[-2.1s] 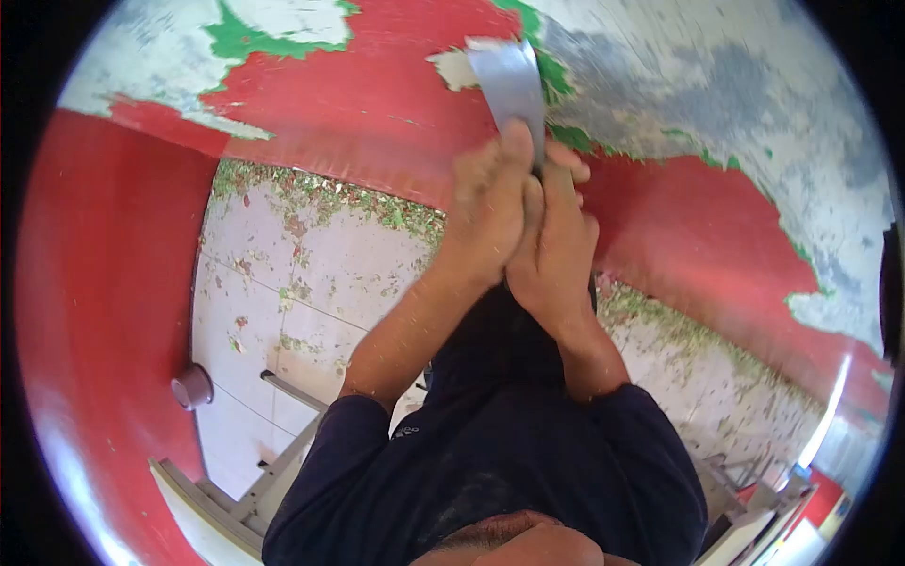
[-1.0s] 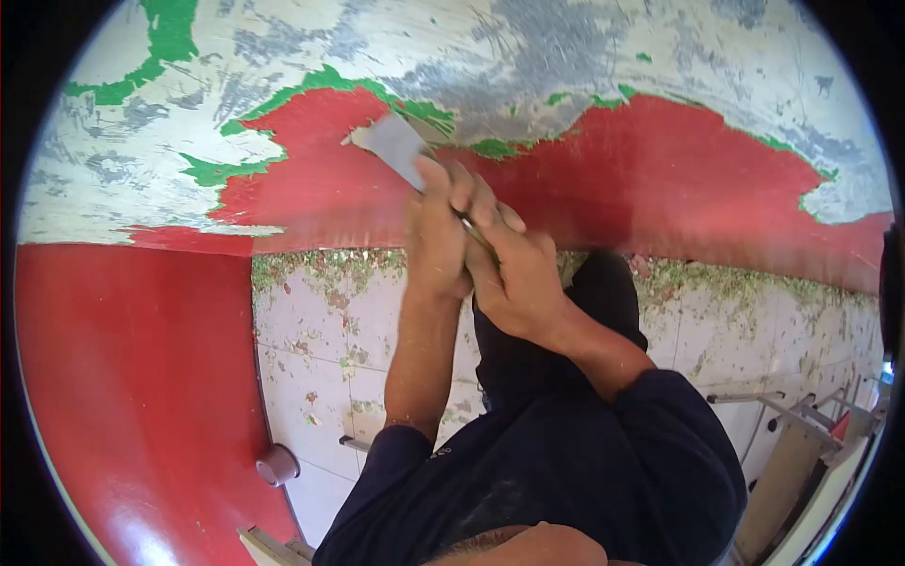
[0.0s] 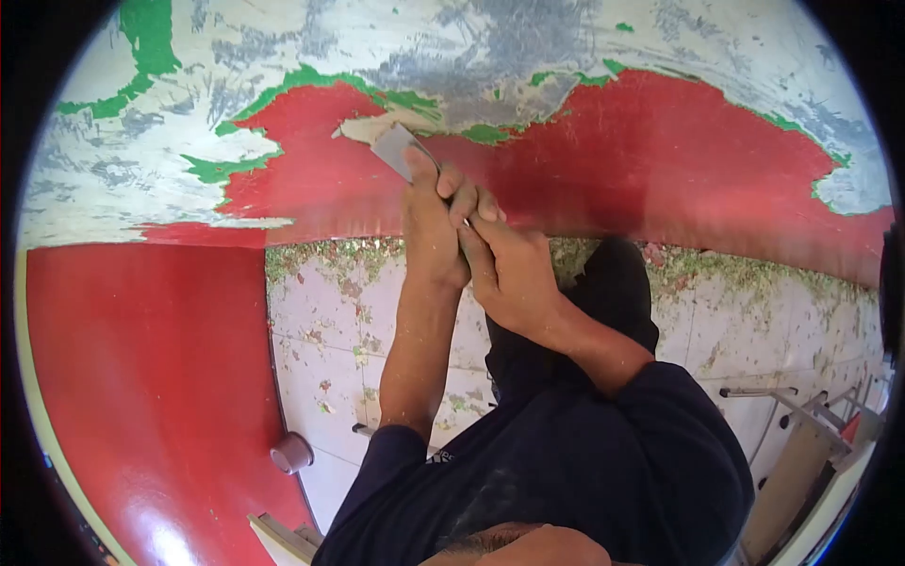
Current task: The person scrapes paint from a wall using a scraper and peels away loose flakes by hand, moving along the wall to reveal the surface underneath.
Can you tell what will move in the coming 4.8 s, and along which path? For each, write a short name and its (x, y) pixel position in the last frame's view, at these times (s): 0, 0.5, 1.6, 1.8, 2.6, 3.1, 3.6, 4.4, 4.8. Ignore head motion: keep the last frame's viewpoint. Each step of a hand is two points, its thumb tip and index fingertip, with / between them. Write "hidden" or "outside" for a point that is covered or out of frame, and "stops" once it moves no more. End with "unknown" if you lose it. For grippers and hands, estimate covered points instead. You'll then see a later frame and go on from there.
metal paint scraper: (428, 181) (435, 183) (453, 174) (448, 165) (473, 155) (466, 145) (479, 184) (460, 171) (453, 158)
left hand: (394, 149)/(439, 191) (408, 148)/(448, 195) (428, 142)/(469, 193) (427, 141)/(463, 190) (457, 131)/(493, 185) (439, 119)/(477, 173) (450, 136)/(491, 186) (416, 133)/(464, 180) (409, 130)/(474, 179)
right hand: (466, 233)/(462, 221) (460, 232)/(454, 224) (488, 237)/(483, 215) (487, 231)/(480, 212) (506, 219)/(498, 192) (502, 213)/(492, 195) (504, 225)/(495, 212) (493, 224)/(486, 201) (498, 208)/(494, 177)

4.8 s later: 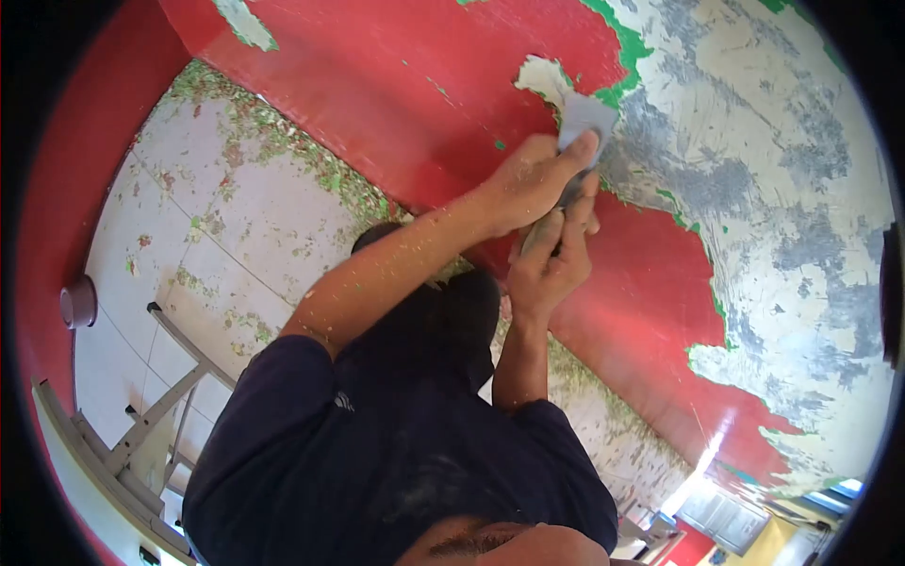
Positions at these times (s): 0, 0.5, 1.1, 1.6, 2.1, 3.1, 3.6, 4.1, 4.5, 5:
metal paint scraper: (573, 167) (640, 292) (621, 342) (604, 371) (602, 368) (590, 172) (567, 142) (585, 164) (580, 158) (578, 146)
left hand: (594, 132)/(582, 197) (529, 62)/(518, 46) (501, 116)/(488, 125) (588, 200)/(597, 147) (521, 111)/(522, 110) (564, 136)/(604, 172) (538, 109)/(583, 146) (557, 121)/(599, 160) (559, 128)/(600, 169) (544, 104)/(593, 141)
right hand: (554, 219)/(564, 197) (626, 307)/(631, 283) (609, 357)/(606, 335) (590, 386)/(599, 363) (589, 383)/(595, 362) (599, 239)/(597, 218) (583, 215)/(573, 199) (589, 224)/(585, 206) (595, 232)/(584, 212) (591, 213)/(583, 194)

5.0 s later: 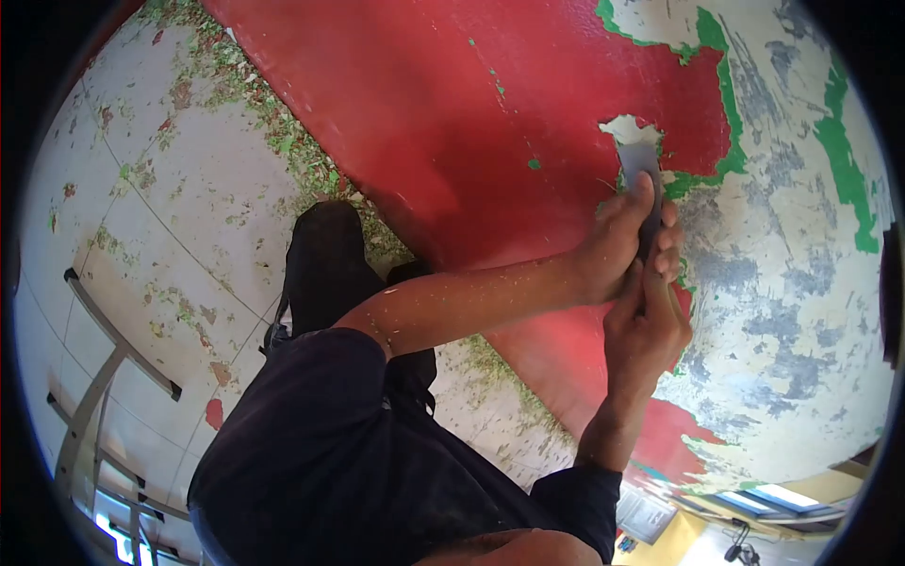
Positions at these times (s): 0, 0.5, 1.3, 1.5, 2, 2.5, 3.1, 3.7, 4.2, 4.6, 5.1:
metal paint scraper: (646, 212) (608, 191) (606, 202) (621, 182) (610, 203) (627, 202) (628, 194) (618, 202) (650, 189) (605, 210) (602, 193)
left hand: (633, 162)/(663, 214) (615, 145)/(629, 198) (634, 170)/(626, 216) (647, 167)/(634, 213) (646, 181)/(627, 222) (667, 184)/(643, 221) (650, 172)/(625, 209) (633, 174)/(607, 208) (666, 166)/(632, 197) (635, 187)/(605, 217) (629, 165)/(600, 199)
right hand: (635, 272)/(635, 254) (596, 238)/(609, 209) (586, 243)/(604, 202) (590, 253)/(611, 212) (573, 257)/(599, 222) (573, 258)/(601, 224) (577, 251)/(592, 233) (572, 256)/(587, 245) (590, 248)/(633, 229) (559, 246)/(595, 225) (546, 246)/(584, 223)

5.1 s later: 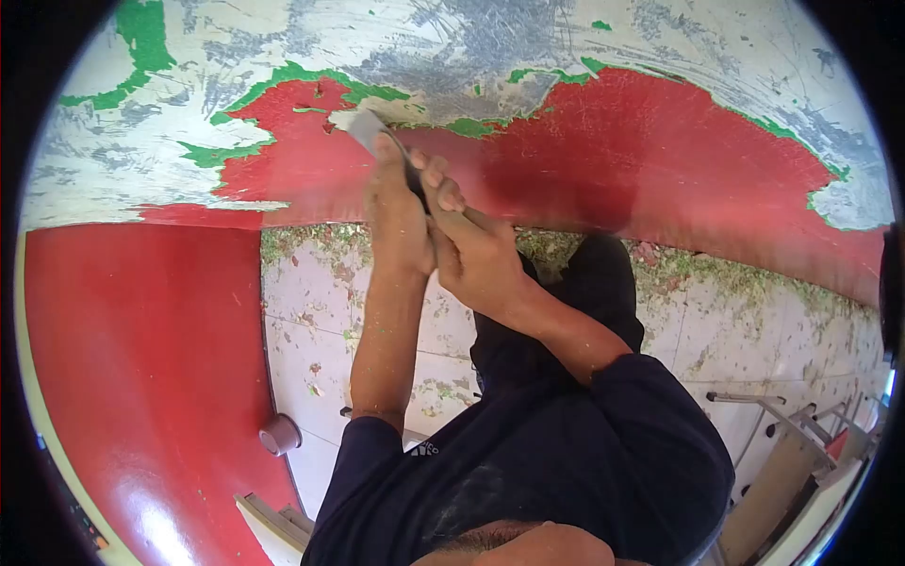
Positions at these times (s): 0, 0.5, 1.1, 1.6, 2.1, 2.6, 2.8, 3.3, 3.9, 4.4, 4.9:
metal paint scraper: (402, 164) (351, 153) (357, 165) (373, 187) (676, 219) (657, 250) (658, 264) (623, 264) (585, 272) (574, 281) (585, 278)
left hand: (369, 140)/(414, 163) (331, 132)/(375, 151) (327, 142)/(371, 158) (267, 172)/(296, 139) (320, 128)/(311, 130) (319, 119)/(294, 131) (280, 147)/(275, 162) (267, 132)/(258, 137) (325, 135)/(311, 141) (354, 156)/(327, 162) (391, 157)/(377, 162)
right hand: (440, 230)/(426, 192) (410, 222)/(392, 183) (410, 222)/(394, 193) (421, 239)/(403, 187) (680, 270)/(689, 217) (662, 291)/(664, 241) (666, 299)/(669, 251) (636, 298)/(633, 249) (602, 299)/(587, 263) (593, 308)/(581, 267) (602, 310)/(591, 269)

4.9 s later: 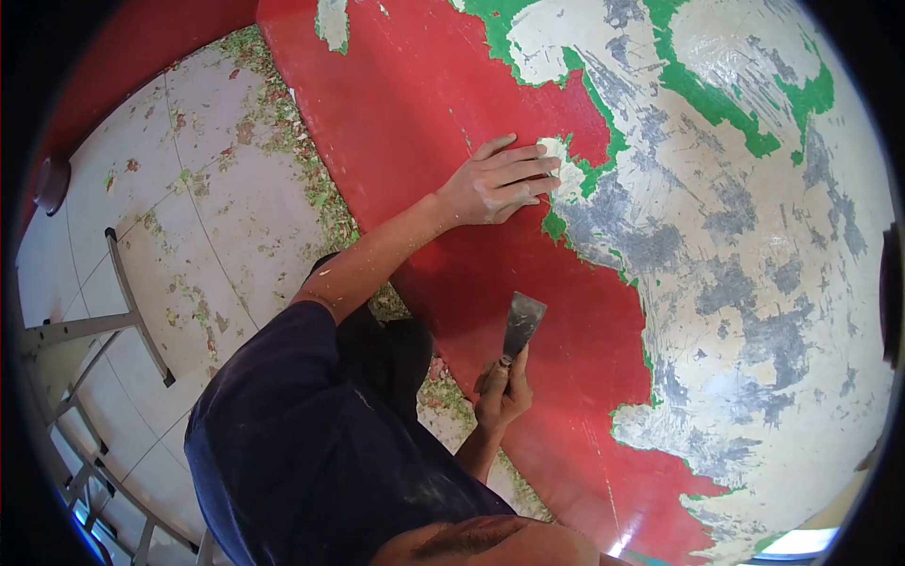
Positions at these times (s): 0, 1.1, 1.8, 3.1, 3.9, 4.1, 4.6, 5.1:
metal paint scraper: (513, 344) (567, 187) (539, 203) (543, 211) (536, 183) (533, 191) (550, 188) (551, 208)
left hand: (537, 191)/(542, 188) (585, 166)/(581, 201) (548, 174)/(541, 211) (566, 182)/(549, 215) (557, 164)/(543, 192) (552, 170)/(540, 197) (569, 168)/(548, 200) (570, 182)/(552, 213)
right hand: (503, 368)/(524, 342) (529, 237)/(562, 210) (513, 248)/(525, 235) (511, 247)/(532, 236) (491, 234)/(510, 221) (493, 239)/(511, 226) (500, 238)/(524, 224) (513, 246)/(539, 234)

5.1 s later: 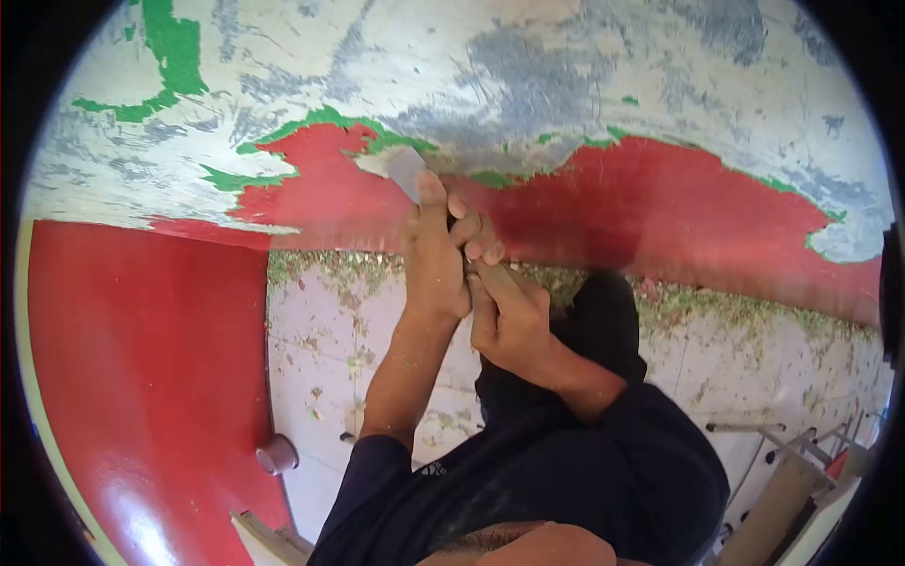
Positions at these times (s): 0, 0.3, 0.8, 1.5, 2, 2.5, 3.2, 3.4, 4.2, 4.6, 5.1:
metal paint scraper: (436, 207) (437, 209) (462, 212) (468, 209) (523, 224) (528, 212) (566, 186) (572, 219) (605, 242) (697, 256) (461, 213)
left hand: (406, 167)/(445, 204) (416, 176)/(454, 214) (441, 179)/(481, 216) (436, 174)/(478, 209) (512, 179)/(535, 222) (537, 172)/(552, 230) (571, 157)/(582, 228) (584, 183)/(590, 244) (618, 220)/(626, 246) (447, 206)/(404, 188) (427, 197)/(457, 206)
right hand: (462, 275)/(458, 242) (474, 278)/(464, 252) (503, 289)/(494, 257) (504, 280)/(497, 254) (541, 282)/(540, 257) (545, 270)/(544, 241) (570, 272)/(562, 246) (573, 286)/(564, 255) (614, 300)/(617, 260) (688, 310)/(699, 246) (521, 265)/(504, 234)

